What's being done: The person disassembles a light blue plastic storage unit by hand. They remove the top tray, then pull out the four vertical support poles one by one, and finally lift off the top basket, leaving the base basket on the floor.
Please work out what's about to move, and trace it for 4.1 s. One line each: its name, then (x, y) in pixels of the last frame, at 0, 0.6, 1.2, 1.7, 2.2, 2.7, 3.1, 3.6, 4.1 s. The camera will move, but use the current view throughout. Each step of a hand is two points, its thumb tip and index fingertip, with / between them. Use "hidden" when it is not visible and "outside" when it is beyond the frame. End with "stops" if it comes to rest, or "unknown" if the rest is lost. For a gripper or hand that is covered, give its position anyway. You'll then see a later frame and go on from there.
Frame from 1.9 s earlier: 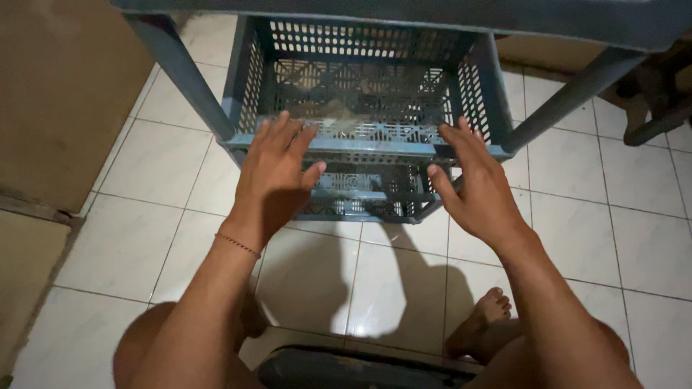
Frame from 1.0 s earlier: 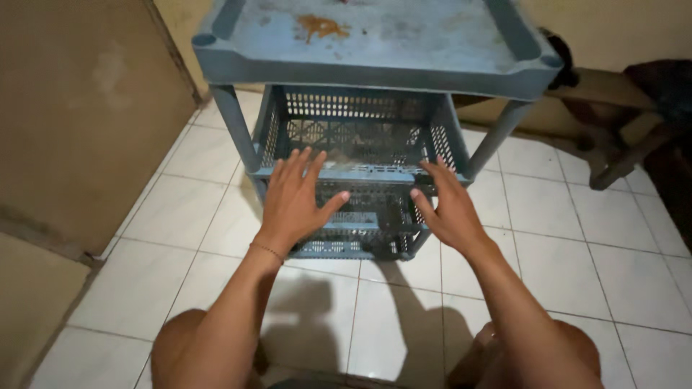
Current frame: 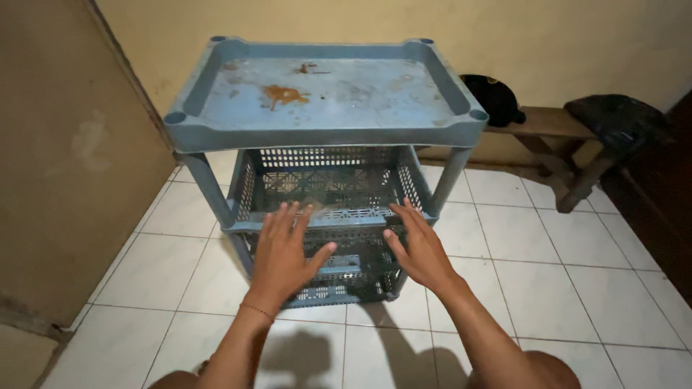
light blue stained plastic tray: (327, 93) (327, 93) (327, 93) (334, 82) (340, 83) (355, 83) (356, 86) stops
light blue basket rack with poles: (328, 216) (328, 216) (328, 216) (337, 216) (345, 219) (359, 220) stops
left hand: (334, 246)/(309, 207) (336, 247)/(315, 206) (425, 165)/(437, 113) (422, 141)/(435, 102) (423, 141)/(434, 106) (422, 143)/(436, 111) (415, 143)/(436, 113) (413, 143)/(430, 113) (413, 152)/(428, 122)
right hand: (386, 232)/(393, 205) (418, 204)/(420, 190) (447, 144)/(445, 140) (445, 140)/(434, 158) (447, 146)/(434, 172) (447, 151)/(434, 160) (446, 158)/(432, 179) (449, 162)/(429, 187) (409, 188)/(417, 183)

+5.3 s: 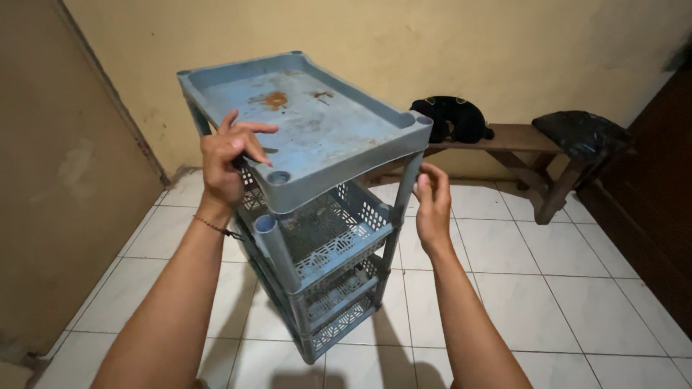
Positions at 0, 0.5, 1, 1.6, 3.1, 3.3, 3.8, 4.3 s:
light blue stained plastic tray: (301, 119) (297, 123) (298, 123) (297, 119) (317, 126) (315, 128) (295, 127) (292, 128)
light blue basket rack with poles: (319, 249) (312, 249) (319, 265) (319, 259) (283, 250) (283, 250) (305, 241) (297, 241)
left hand: (236, 140)/(261, 163) (232, 120)/(242, 128) (370, 174)/(393, 139) (364, 165)/(385, 136) (339, 234)/(310, 211) (343, 228)/(330, 212) (249, 228)/(275, 215) (155, 208)/(196, 216)
right hand: (425, 174)/(423, 163) (402, 170)/(388, 169) (400, 178)/(394, 172) (405, 163)/(390, 195) (344, 217)/(342, 229) (364, 217)/(350, 209) (411, 182)/(383, 193) (426, 168)/(440, 160)

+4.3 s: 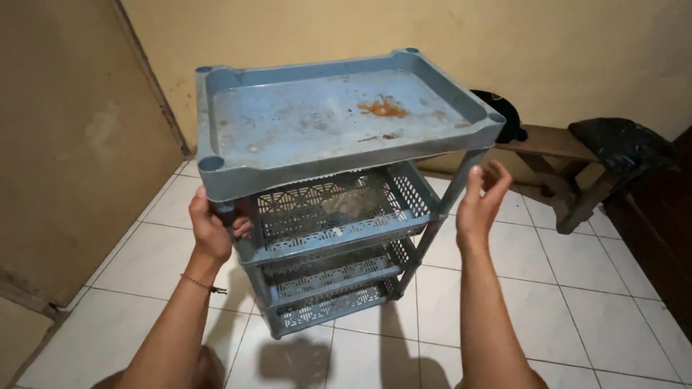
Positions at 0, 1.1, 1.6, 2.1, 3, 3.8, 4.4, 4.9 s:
light blue stained plastic tray: (341, 115) (329, 121) (329, 121) (329, 127) (350, 138) (387, 150) (390, 142) (363, 141)
light blue basket rack with poles: (335, 232) (316, 241) (325, 240) (323, 243) (334, 252) (366, 269) (361, 263) (363, 270)
left hand: (197, 188)/(236, 198) (421, 183)/(453, 147) (418, 171)/(452, 147) (411, 175)/(447, 149) (405, 187)/(419, 167) (306, 124)/(311, 158) (367, 162)/(348, 150) (433, 199)/(446, 166)
right hand: (476, 169)/(490, 161) (472, 182)/(462, 188) (480, 178)/(455, 205) (475, 181)/(448, 214) (528, 188)/(481, 198) (505, 180)/(495, 178) (469, 195)/(462, 194) (457, 189)/(456, 187)

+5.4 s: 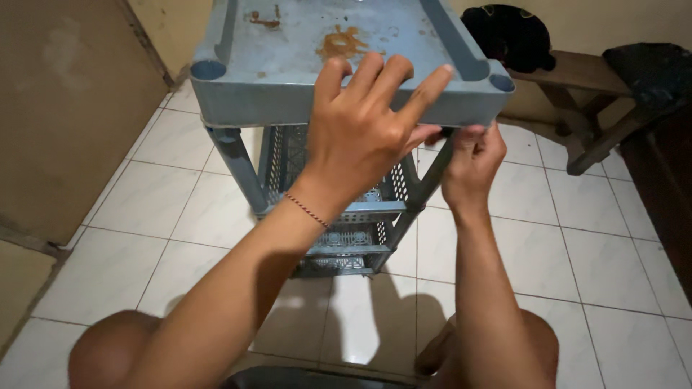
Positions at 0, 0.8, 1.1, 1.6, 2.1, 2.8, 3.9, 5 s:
light blue stained plastic tray: (341, 38) (334, 37) (336, 35) (338, 36) (337, 22) (341, 11) (340, 8) outside
light blue basket rack with poles: (341, 205) (332, 202) (333, 202) (332, 201) (334, 197) (331, 192) (329, 198) (307, 165)
left hand: (433, 137)/(447, 64) (439, 121)/(453, 65) (444, 121)/(455, 65) (448, 125)/(457, 68) (423, 118)/(461, 64) (414, 120)/(460, 70) (449, 134)/(460, 65) (412, 107)/(412, 75)
right hand: (469, 132)/(453, 115) (461, 132)/(453, 109) (453, 124)/(456, 108) (449, 117)/(453, 106) (443, 138)/(446, 120) (431, 148)/(422, 140) (450, 126)/(462, 108) (511, 112)/(445, 116)

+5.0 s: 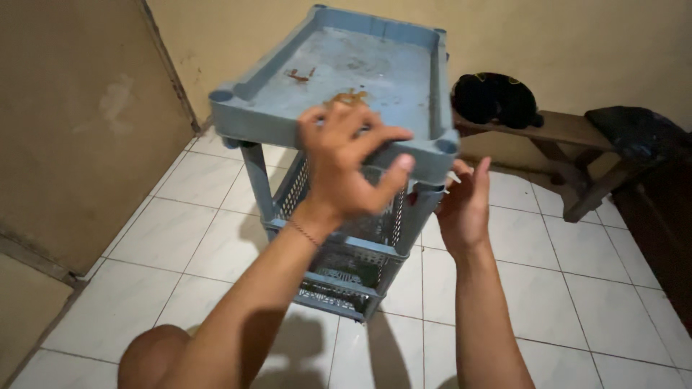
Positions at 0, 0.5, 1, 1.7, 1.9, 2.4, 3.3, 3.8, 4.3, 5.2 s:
light blue stained plastic tray: (351, 84) (336, 142) (340, 108) (526, 107) (578, 149) (561, 237) (481, 277) (475, 279) (488, 286) (488, 286)
left hand: (406, 161)/(406, 138) (340, 149)/(323, 176) (360, 161)/(332, 188) (389, 113)/(392, 85) (475, 169)/(457, 167) (497, 273)/(478, 267) (445, 331)/(435, 317) (441, 331)/(432, 317) (446, 320)/(434, 297) (386, 257)/(380, 246)
right hand: (489, 165)/(437, 167) (438, 156)/(416, 174) (435, 130)/(422, 144) (631, 126)/(593, 127) (681, 168)/(638, 172) (645, 250)/(625, 260) (527, 304)/(526, 291) (513, 307)/(523, 300) (514, 260)/(525, 249) (407, 220)/(403, 231)

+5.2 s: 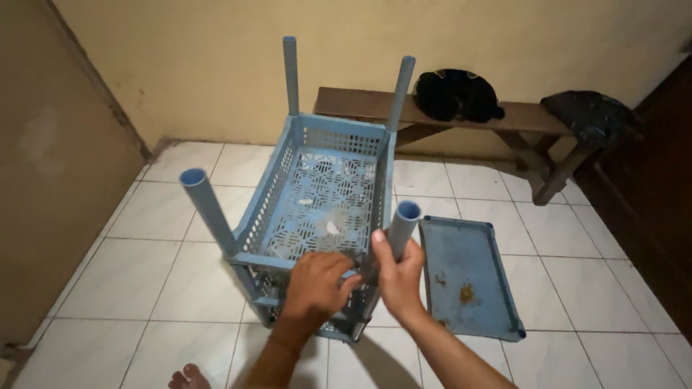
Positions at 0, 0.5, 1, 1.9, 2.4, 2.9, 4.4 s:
left hand: (361, 277)/(354, 267) (374, 264)/(365, 259) (376, 258)/(366, 254) (372, 250)/(365, 249) (365, 249)/(364, 247) (370, 247)/(363, 248) (378, 250)/(365, 251)
right hand: (378, 236)/(376, 247) (389, 213)/(396, 220) (380, 206)/(383, 223) (378, 204)/(395, 212) (380, 201)/(393, 210) (386, 193)/(399, 199) (383, 171)/(399, 192)

